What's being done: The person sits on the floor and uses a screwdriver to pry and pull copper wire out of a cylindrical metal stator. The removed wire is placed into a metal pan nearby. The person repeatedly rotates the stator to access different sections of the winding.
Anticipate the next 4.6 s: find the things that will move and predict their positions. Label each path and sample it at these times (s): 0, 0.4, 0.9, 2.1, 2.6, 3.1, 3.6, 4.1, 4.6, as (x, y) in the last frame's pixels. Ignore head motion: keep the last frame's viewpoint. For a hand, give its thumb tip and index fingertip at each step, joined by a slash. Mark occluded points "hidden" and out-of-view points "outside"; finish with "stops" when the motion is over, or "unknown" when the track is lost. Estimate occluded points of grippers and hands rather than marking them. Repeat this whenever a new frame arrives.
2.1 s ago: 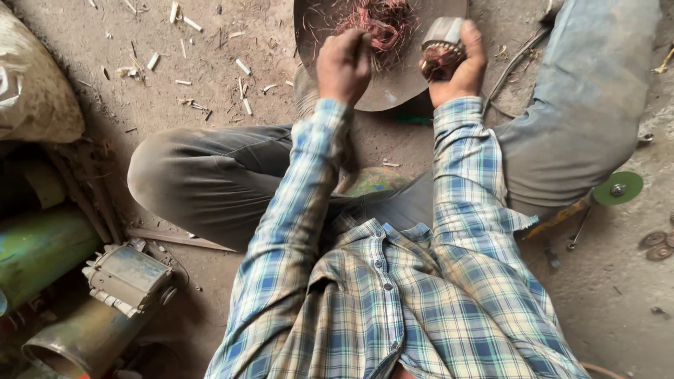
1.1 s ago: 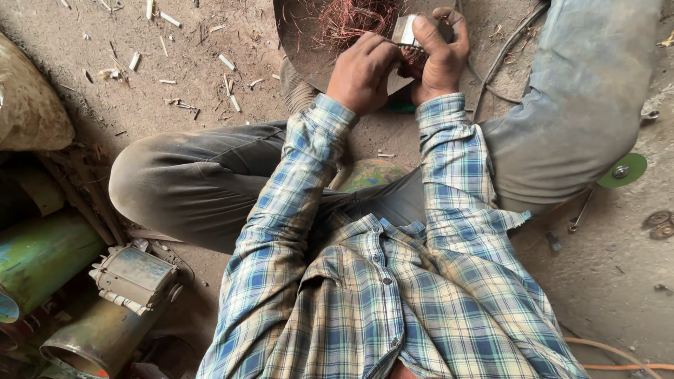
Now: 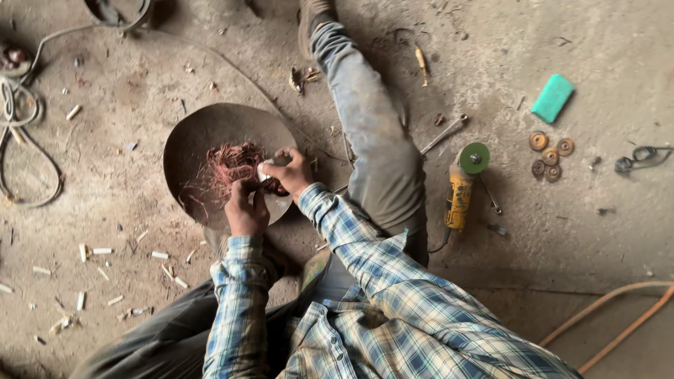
cylindrical metal stator with copper windings: (272, 176) (267, 175) (277, 179) (281, 172) (277, 176) (281, 176) (298, 166) (287, 170) (285, 169)
left hand: (259, 189)/(254, 184) (274, 194)/(263, 186) (262, 190)/(266, 196) (252, 184)/(235, 179) (271, 191)/(268, 188) (276, 188)/(273, 189) (295, 199)/(291, 202) (251, 188)/(242, 175) (283, 184)/(279, 184)
right hand: (263, 167)/(275, 155) (263, 164)/(273, 155) (274, 159)/(272, 162) (280, 158)/(286, 151) (275, 162)/(282, 158) (281, 165)/(289, 157) (292, 152)/(301, 147) (287, 156)/(288, 151) (285, 157)/(291, 151)

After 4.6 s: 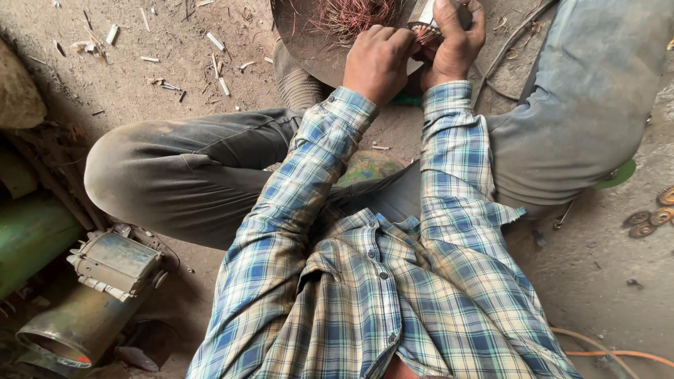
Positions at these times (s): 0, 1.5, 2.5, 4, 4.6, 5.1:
cylindrical metal stator with copper windings: (431, 24) (428, 32) (425, 29) (423, 37) (404, 52) (361, 50)
left hand: (414, 46)/(409, 41) (417, 57)/(410, 49) (409, 61)/(405, 53) (376, 24)/(416, 14) (362, 25)/(408, 18) (325, 31)/(353, 25)
right hand: (447, 6)/(456, 1) (438, 10)/(448, 4) (430, 18)/(449, 1) (478, 31)/(451, 12) (464, 52)/(459, 2) (436, 108)/(444, 99)

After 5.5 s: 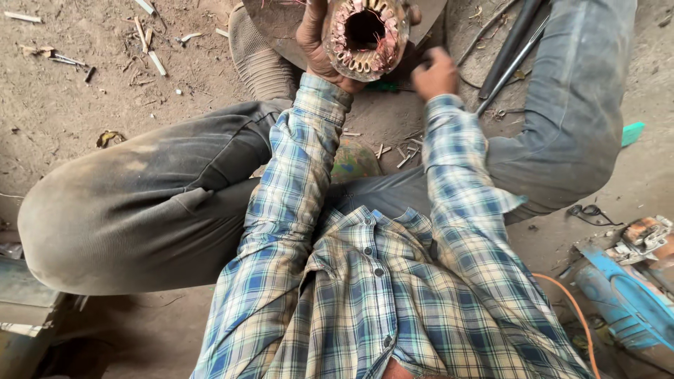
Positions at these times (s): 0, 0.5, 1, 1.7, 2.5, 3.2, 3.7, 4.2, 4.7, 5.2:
cylindrical metal stator with copper windings: (365, 37) (391, 19) outside (445, 30) (438, 21) (447, 9) (444, 13) outside outside outside
green-handled screwdriver: (402, 87) (450, 63) (527, 23) (464, 288) (456, 307) outside (439, 297) (534, 214) (494, 358) (518, 303)
right hand: (419, 66)/(425, 57) (403, 78)/(414, 66) (530, 7)/(527, 6) (591, 293)/(588, 237) (653, 323)/(598, 266) (610, 334)/(605, 287) (604, 277)/(583, 237) (612, 174)/(603, 129) (625, 373)/(581, 301) (650, 325)/(611, 270)

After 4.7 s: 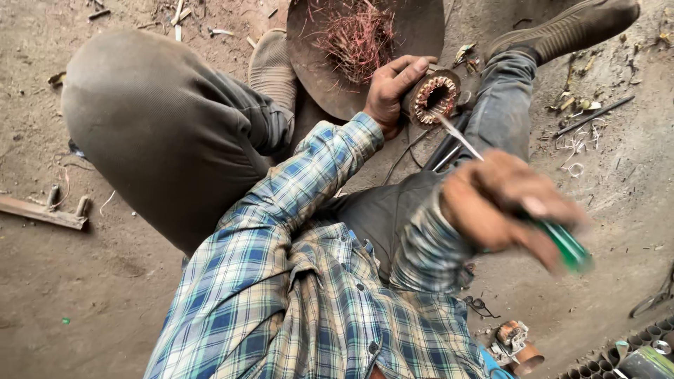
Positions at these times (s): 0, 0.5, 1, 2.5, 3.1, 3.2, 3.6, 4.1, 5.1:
cylindrical metal stator with copper windings: (433, 97) (429, 101) (427, 94) (423, 98) (418, 95) (422, 97) (426, 112) (411, 106) (405, 115)
green-handled screwdriver: (516, 194) (514, 185) (511, 183) (507, 176) (415, 149) stops
left hand: (421, 63)/(435, 63) (415, 63)/(431, 64) (413, 64)/(429, 64) (407, 58)/(422, 68) (406, 60)/(417, 80) (411, 68)/(422, 87) (400, 97)/(400, 79) (399, 112)/(406, 105) (394, 125)/(399, 116)
right hand: (555, 242)/(534, 195) (555, 228)/(537, 194) (542, 211)/(523, 183) (533, 188)/(517, 164) (450, 108)/(441, 94) (463, 111)/(448, 86) (450, 116)/(458, 86) (431, 110)/(440, 94) (405, 103)/(422, 99)

